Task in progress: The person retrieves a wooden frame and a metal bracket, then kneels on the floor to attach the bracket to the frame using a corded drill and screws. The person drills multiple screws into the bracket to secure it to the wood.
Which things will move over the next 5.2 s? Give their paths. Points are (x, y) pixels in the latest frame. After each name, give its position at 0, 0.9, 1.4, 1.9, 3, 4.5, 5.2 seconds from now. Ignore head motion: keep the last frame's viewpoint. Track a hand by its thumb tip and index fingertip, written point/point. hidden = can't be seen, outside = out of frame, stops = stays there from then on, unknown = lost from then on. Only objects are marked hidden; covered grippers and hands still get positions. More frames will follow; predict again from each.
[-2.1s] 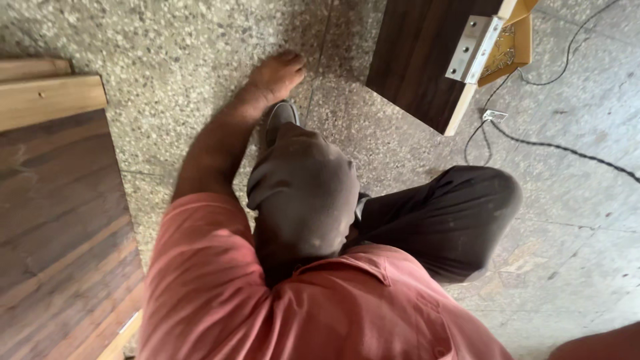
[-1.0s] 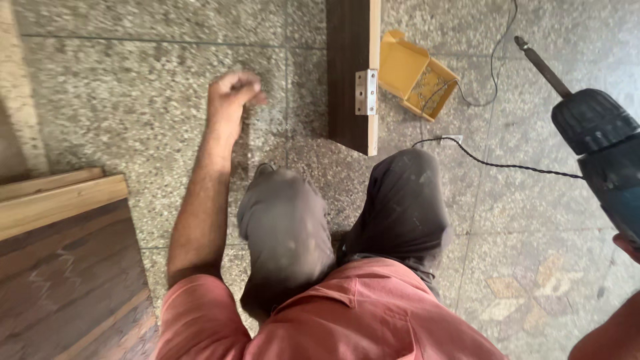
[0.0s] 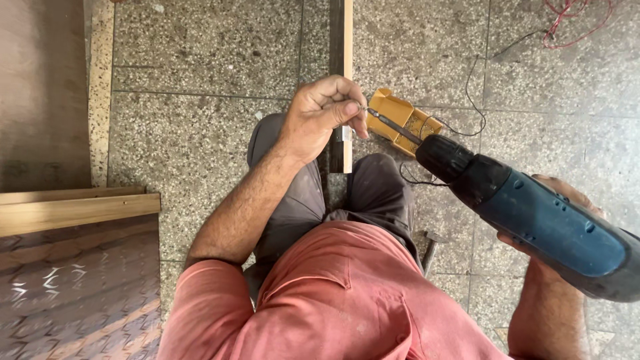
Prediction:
blue and black corded drill: (535, 215) (557, 242) (510, 117) (441, 87) (402, 81) hidden (395, 99)
metal hinge bracket: (344, 134) (344, 125) stops
small metal screw: (364, 108) (387, 155) (372, 117) (345, 106) (336, 108) hidden hidden
left hand: (355, 105)/(360, 104) (379, 145)/(381, 148) (347, 116)/(337, 107) (347, 121)/(342, 111) (351, 121)/(346, 109) stops
right hand: (531, 218)/(556, 181) (539, 245)/(560, 204) (499, 155)/(509, 126) (436, 127)/(434, 84) (411, 106)/(416, 71) unknown

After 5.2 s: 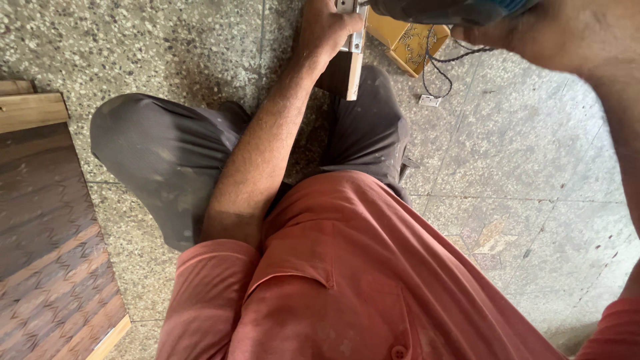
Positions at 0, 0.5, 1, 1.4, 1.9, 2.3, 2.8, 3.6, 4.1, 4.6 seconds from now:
blue and black corded drill: (450, 10) (564, 34) (566, 87) (557, 89) (562, 103) (545, 106) (519, 117) (410, 130) (421, 118) (420, 125)
metal hinge bracket: (354, 27) (351, 25) (351, 18) (360, 25) (353, 26) (357, 13) (367, 21) stops
left hand: (357, 25)/(354, 8) (354, 28)/(345, 3) (351, 36)/(340, 12) (370, 52)/(352, 9) (348, 24)/(341, 15) (359, 21)/outside (379, 49)/(377, 43) (427, 132)/(417, 97) (427, 133)/(419, 100) (424, 142)/(419, 109)
right hand: (461, 43)/(476, 1) (530, 76)/(558, 45) (529, 124)/(564, 91) (519, 126)/(551, 95) (525, 138)/(558, 109) (512, 139)/(541, 114) (523, 143)/(526, 119) (417, 41)/(413, 36) (399, 46)/(401, 45) (397, 55)/(404, 48)

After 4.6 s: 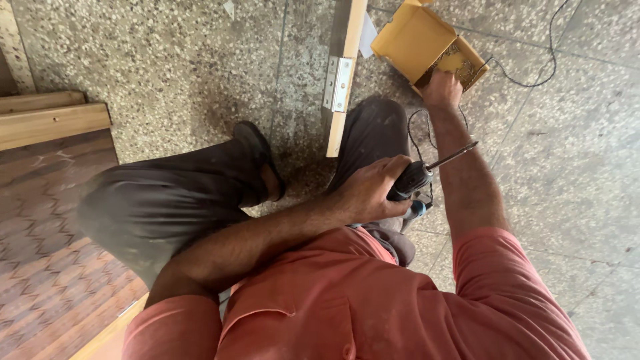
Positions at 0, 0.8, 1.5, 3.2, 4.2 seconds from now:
blue and black corded drill: (408, 186) (411, 184) (397, 196) (508, 212) (448, 157)
metal hinge bracket: (338, 84) (338, 84) (338, 84) (357, 56) (367, 54)
small metal screw: hidden hidden (474, 142) (326, 126) (311, 123)
left hand: (409, 206)/(411, 169) (412, 204)/(414, 165) (405, 208)/(409, 174) (363, 57)/(351, 22) (365, 69)/(359, 50)
right hand: (427, 82)/(436, 74) (434, 87)/(440, 77) (488, 133)/(487, 133) (466, 245)/(508, 208) (423, 201)/(445, 162)

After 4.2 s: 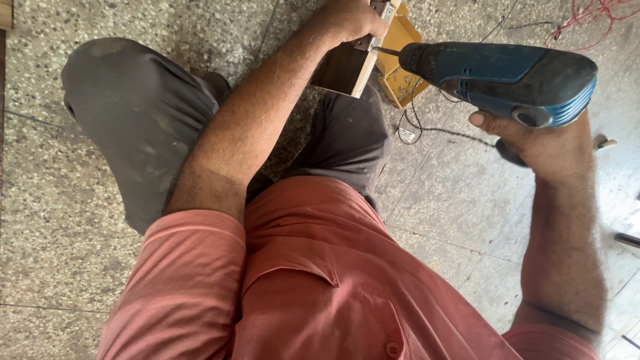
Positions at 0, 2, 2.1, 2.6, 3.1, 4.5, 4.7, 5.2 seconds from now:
blue and black corded drill: (500, 80) (552, 123) (513, 136) (408, 178) (411, 185) (417, 185) (432, 166) (486, 164)
small metal screw: hidden hidden hidden hidden hidden (561, 82) (527, 71) (455, 47)
right hand: (468, 121)/(492, 87) (495, 155)/(556, 138) (472, 159)/(534, 150) (614, 327)/(557, 324) (561, 355)/outside (558, 90)/(586, 65) (475, 163)/(518, 115) (472, 178)/(491, 170)

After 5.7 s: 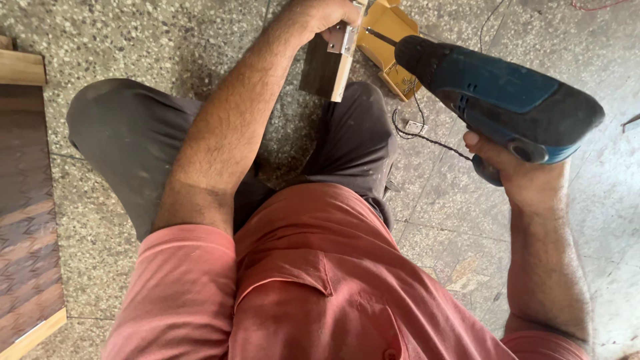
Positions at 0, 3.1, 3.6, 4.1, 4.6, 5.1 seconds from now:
blue and black corded drill: (500, 100) (462, 44) (524, 74) (521, 83) (521, 94) (503, 97)
metal hinge bracket: (346, 32) hidden (348, 33) (357, 33) (353, 38) (345, 45)
right hand: (469, 139)/(496, 113) (467, 72)/(468, 56) (507, 115)/(515, 91) (492, 126)/(505, 103) (493, 133)/(507, 110) (474, 138)/(494, 105)

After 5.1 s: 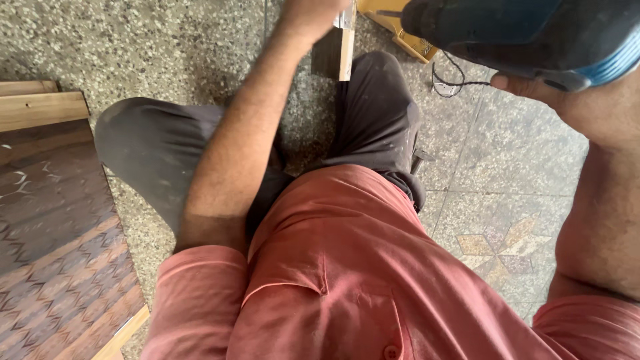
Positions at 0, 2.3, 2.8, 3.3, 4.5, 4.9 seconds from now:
blue and black corded drill: (525, 35) (482, 15) (568, 50) (562, 55) (607, 27) (567, 48)
metal hinge bracket: (346, 15) (351, 16) (353, 5) (352, 5) outside outside
left hand: outside/(344, 1) outside (353, 0)/outside (348, 4)/outside outside outside
right hand: (496, 88)/(515, 46) (477, 58)/(491, 15) (549, 99)/(559, 76) (537, 100)/(552, 69) (567, 91)/(629, 35) (530, 96)/(573, 54)

